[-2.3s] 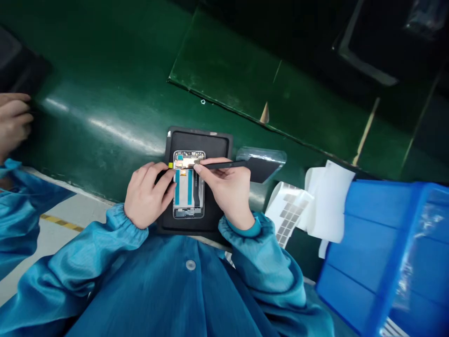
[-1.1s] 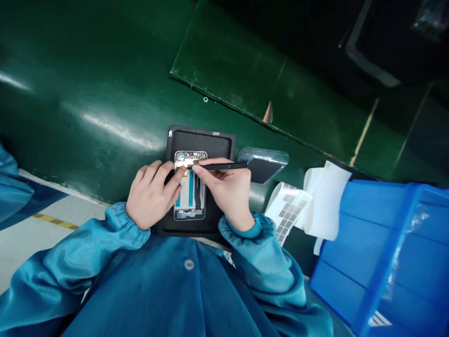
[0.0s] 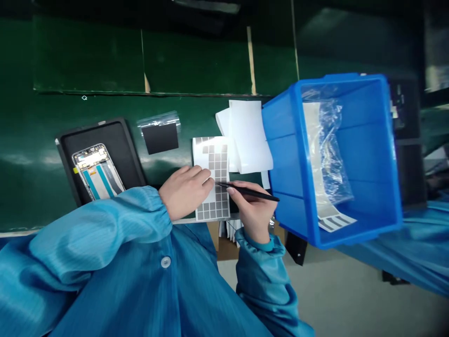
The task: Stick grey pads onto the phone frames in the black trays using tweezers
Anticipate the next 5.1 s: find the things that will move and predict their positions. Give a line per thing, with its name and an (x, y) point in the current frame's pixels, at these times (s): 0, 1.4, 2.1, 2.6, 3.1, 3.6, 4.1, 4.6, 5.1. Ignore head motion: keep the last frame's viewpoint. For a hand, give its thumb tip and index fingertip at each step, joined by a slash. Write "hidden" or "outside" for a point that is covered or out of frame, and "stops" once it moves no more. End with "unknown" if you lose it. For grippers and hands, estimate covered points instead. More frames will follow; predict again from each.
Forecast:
black tweezers: (248, 192) (261, 187) (168, 183) (125, 168) (112, 160) (114, 160) (115, 160) (115, 160) (125, 167)
small grey pad: hidden (221, 177) (136, 192) (98, 181) (89, 171) (91, 170) (92, 170) hidden hidden
left hand: (204, 186)/(206, 182) (209, 187)/(213, 165) (132, 186)/(136, 191) (90, 194)/(88, 185) (92, 190)/(89, 180) (91, 190)/(90, 180) (91, 190)/(90, 180) (94, 186)/(95, 170) (96, 188)/(99, 171)
right hand: (228, 186)/(234, 183) (234, 180)/(242, 177) (148, 188)/(152, 182) (106, 175)/(110, 171) (96, 167)/(99, 163) (96, 166)/(102, 163) (97, 166)/(102, 163) (96, 167)/(101, 164) (109, 170)/(112, 166)

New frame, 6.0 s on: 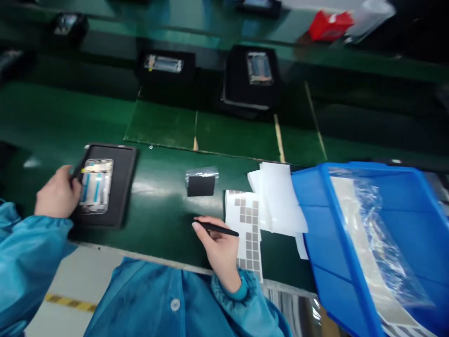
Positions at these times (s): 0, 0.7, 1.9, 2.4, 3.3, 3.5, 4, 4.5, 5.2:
black tweezers: (217, 228) hidden hidden hidden hidden (187, 287) (261, 281) (308, 270) (292, 260)
black tray with phone frame: (102, 185) (63, 159) stops
black tray with phone frame: (253, 75) (287, 56) (220, 91) (185, 150) (140, 226) (146, 226) (149, 220) stops
black tray with phone frame: (249, 93) (274, 82) (214, 114) hidden hidden hidden hidden hidden hidden
black pad sheet on clear film: (201, 183) (201, 183) (201, 183) (201, 183) (201, 183) (201, 183) (200, 181) (228, 210) (226, 211)
left hand: (79, 178)/(70, 165) (233, 85)/(223, 83) (183, 91)/(184, 98) unknown

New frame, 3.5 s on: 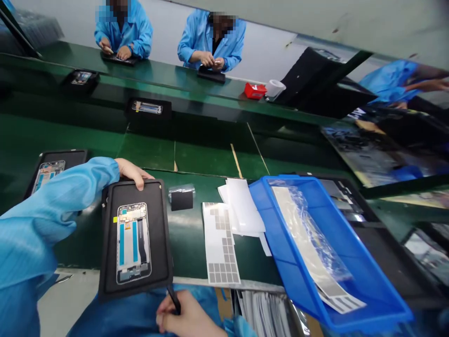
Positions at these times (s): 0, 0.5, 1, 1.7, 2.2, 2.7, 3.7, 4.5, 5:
black tweezers: (174, 300) (230, 268) (248, 240) (240, 237) (223, 219) (162, 210) (150, 206) (155, 207) (239, 236)
black pad sheet on clear film: (182, 198) (180, 196) (202, 216) (201, 217) (181, 208) (182, 198) stops
left hand: (148, 174)/(152, 171) (180, 195)/(181, 189) (200, 213)/(198, 213) (199, 215)/(195, 216) (171, 208)/(172, 195) (137, 271)/(140, 260) (121, 234)/(122, 222) (125, 236)/(129, 217) (164, 221)/(163, 215)
right hand: (155, 320)/(160, 315) (226, 255)/(217, 270) (221, 231)/(228, 227) (216, 228)/(221, 225) (205, 214)/(207, 212) (143, 214)/(147, 212) (133, 210)/(135, 210) (140, 208)/(142, 205) (222, 231)/(227, 228)

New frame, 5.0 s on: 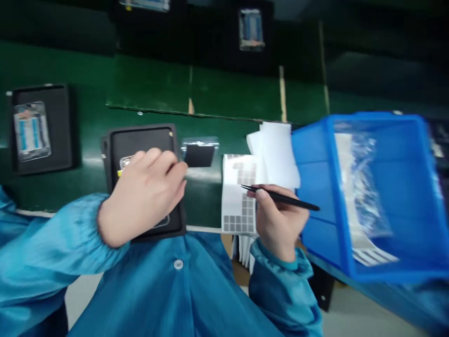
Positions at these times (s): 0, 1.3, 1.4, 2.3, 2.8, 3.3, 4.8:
black tweezers: (281, 198) (274, 189) (274, 189) (305, 200) (251, 191) (189, 175) (167, 175)
small grey pad: hidden hidden hidden (258, 188) (195, 189) (147, 178) (136, 179)
left hand: (181, 181)/(179, 173) (241, 173)/(237, 172) (241, 173)/(237, 172) (256, 174)/(252, 176) (192, 186)/(188, 182) (144, 177)/(146, 182) (123, 187)/(127, 181)
right hand: (255, 191)/(263, 187) (258, 185)/(258, 181) (259, 185)/(259, 181) (277, 192)/(283, 189) (216, 189)/(223, 184) (165, 181)/(168, 171) (145, 177)/(149, 174)

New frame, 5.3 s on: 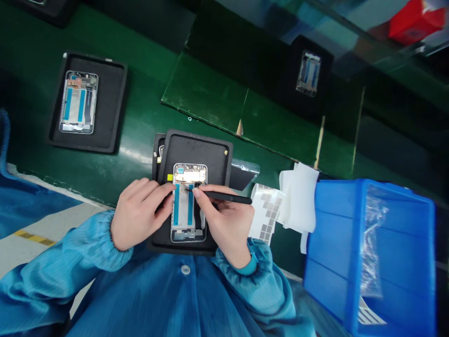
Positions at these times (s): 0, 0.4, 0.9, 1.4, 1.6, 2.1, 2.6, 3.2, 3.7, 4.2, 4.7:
black tweezers: (222, 196) (225, 196) (223, 197) (225, 197) (238, 205) (260, 224) (260, 224) (255, 224) (296, 224) (325, 231) (333, 228)
black tray with phone frame: (192, 194) (192, 194) (192, 194) (192, 194) (192, 194) (190, 199) (137, 160) (88, 101) (105, 119) stops
black tray with phone frame: (159, 154) (159, 154) (159, 154) (159, 154) (159, 154) (159, 154) (159, 154) (159, 154) (184, 198) (184, 194) (184, 194)
black pad sheet on clear film: (243, 175) (243, 175) (243, 175) (243, 175) (243, 175) (243, 175) (243, 175) (243, 175) (243, 175) (241, 184) (251, 184)
left hand: (171, 195)/(173, 188) (171, 195)/(174, 188) (171, 196)/(175, 188) (176, 201)/(185, 184) (175, 202)/(186, 188) (159, 190)/(157, 172) (94, 143)/(93, 125) (74, 90)/(58, 81) (208, 151)/(209, 138) (238, 169)/(238, 165) (246, 178)/(247, 174)
right hand: (197, 190)/(199, 189) (198, 189)/(200, 188) (197, 190)/(198, 189) (201, 191)/(203, 188) (210, 197)/(214, 192) (235, 210)/(243, 209) (241, 215)/(241, 210) (236, 218)/(235, 211) (272, 215)/(271, 210) (300, 219)/(298, 214) (309, 216)/(308, 211)

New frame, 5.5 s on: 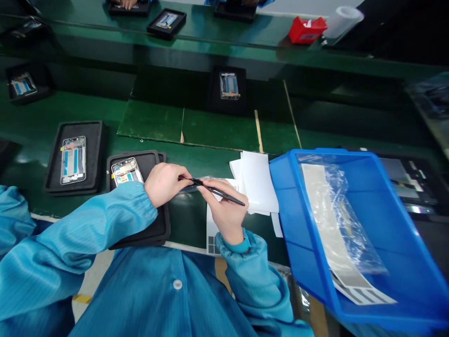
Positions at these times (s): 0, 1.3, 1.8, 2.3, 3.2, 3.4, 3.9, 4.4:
black tweezers: (220, 193) (143, 162) (146, 164) (145, 165) (160, 165) (203, 182) (255, 226) (257, 229)
left hand: (189, 179)/(190, 181) (137, 218)/(137, 209) (126, 191)/(127, 183) (127, 191)/(128, 183) (126, 192)/(131, 179) (116, 179)/(120, 169) (218, 205)/(219, 208) (224, 217)/(224, 203)
right hand: (200, 187)/(202, 183) (129, 169)/(135, 169) (129, 171)/(137, 172) (129, 171)/(136, 172) (144, 168)/(149, 167) (182, 182)/(189, 179) (237, 219)/(241, 217) (241, 222)/(243, 219)

